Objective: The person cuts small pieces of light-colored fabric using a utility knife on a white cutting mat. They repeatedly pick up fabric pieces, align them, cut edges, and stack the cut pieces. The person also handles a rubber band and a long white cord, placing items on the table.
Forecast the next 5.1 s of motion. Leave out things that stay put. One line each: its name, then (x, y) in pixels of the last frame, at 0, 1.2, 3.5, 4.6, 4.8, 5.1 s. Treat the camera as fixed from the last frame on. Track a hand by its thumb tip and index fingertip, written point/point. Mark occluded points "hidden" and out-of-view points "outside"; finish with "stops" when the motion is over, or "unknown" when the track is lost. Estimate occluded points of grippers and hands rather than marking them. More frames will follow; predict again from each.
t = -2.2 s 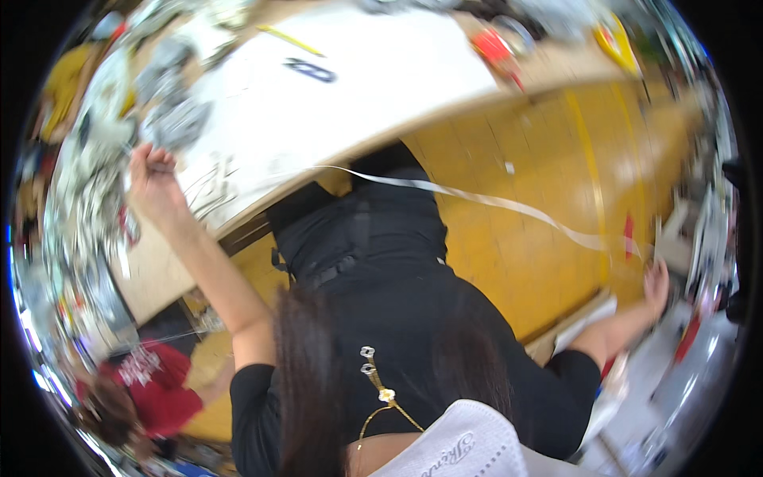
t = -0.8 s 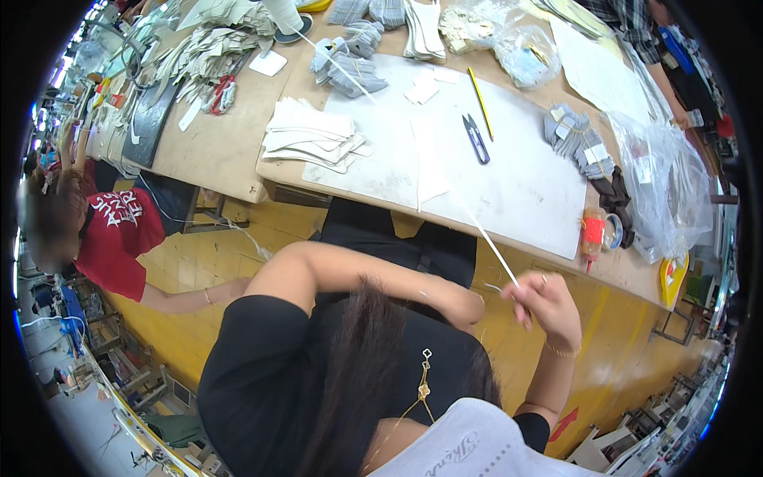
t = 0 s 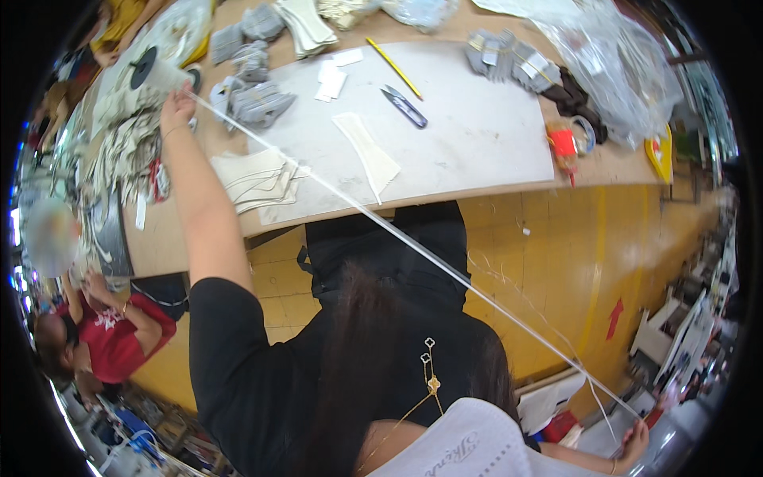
dark blue thread snips: (405, 107) (240, 90) (711, 279) (416, 163) (393, 169) (415, 143)
long narrow white tape strip: (411, 243) (287, 180) (536, 276) (395, 151) (373, 158) (390, 136)
curved cream fabric piece: (368, 155) (368, 155) (359, 175) (371, 154) (361, 158) (374, 163)
left hand: (171, 91)/(184, 84) (204, 171)/(210, 170) (364, 148)/(365, 128) (394, 155)/(397, 154) (373, 163)/(379, 160) (361, 170)/(356, 148)
right hand: (642, 414)/(638, 414) (260, 93)/(247, 75) unknown

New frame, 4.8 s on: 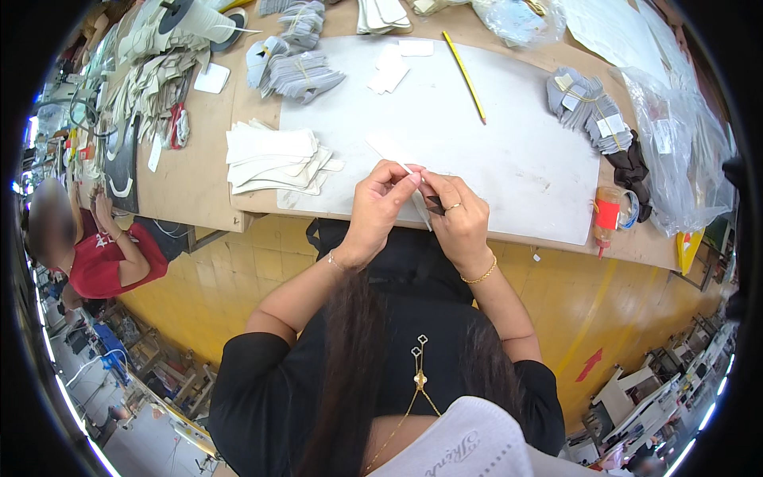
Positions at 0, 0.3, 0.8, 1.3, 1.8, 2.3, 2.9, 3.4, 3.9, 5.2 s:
dark blue thread snips: (434, 204) (470, 180) (443, 169) (440, 171) (453, 181) (451, 178) (469, 186) (480, 187) (500, 197) (539, 219)
long narrow white tape strip: (415, 174) (440, 154) (414, 169) (414, 170) (426, 180) (429, 179) (445, 186) (456, 190) (465, 199) (502, 221)
curved cream fabric piece: (402, 175) (418, 178) (416, 188) (412, 188) (415, 192) (415, 189) (414, 187) (414, 187) (412, 194) (416, 64)
left hand: (413, 180)/(420, 178) (397, 177)/(399, 152) (398, 189)/(397, 170) (397, 188)/(400, 161) (393, 187)/(405, 162) (394, 199)/(420, 174) (405, 201)/(423, 176) (410, 211)/(432, 183) (431, 199)/(433, 181) (422, 50)/(411, 40)
right hand: (428, 190)/(427, 174) (446, 162)/(446, 160) (421, 165)/(424, 180) (420, 165)/(424, 183) (434, 181)/(444, 188) (430, 178)/(445, 184) (451, 187)/(463, 195) (462, 191)/(475, 197) (485, 199)/(503, 186) (510, 200)/(518, 197)

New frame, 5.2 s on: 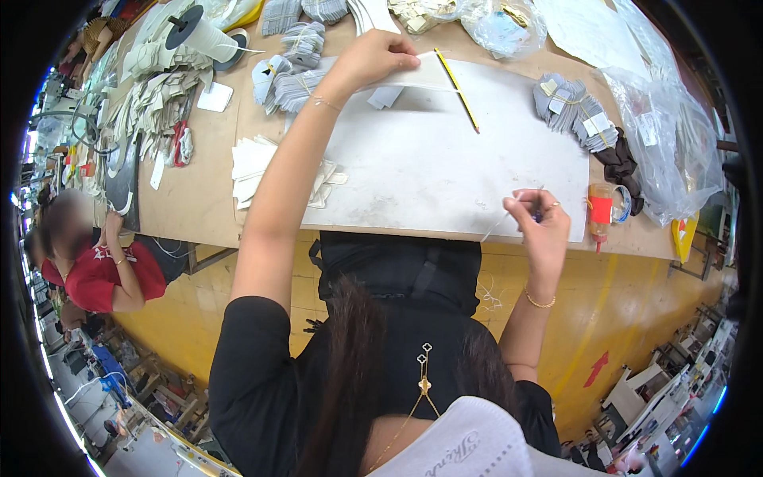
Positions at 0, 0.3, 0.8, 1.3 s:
dark blue thread snips: (535, 215) (653, 250) (652, 246) (652, 267)
long narrow white tape strip: (501, 219) (613, 238) (593, 239) (578, 252)
curved cream fabric piece: (280, 153) (280, 153) (283, 151) (448, 237)
left hand: (417, 62)/(406, 53) (285, 110)/(276, 97) (254, 149)/(244, 147) (407, 210)/(397, 175)
right hand: (506, 199)/(514, 196) (665, 230)/(668, 222) (671, 233)/(671, 220) (655, 244)/(661, 234)

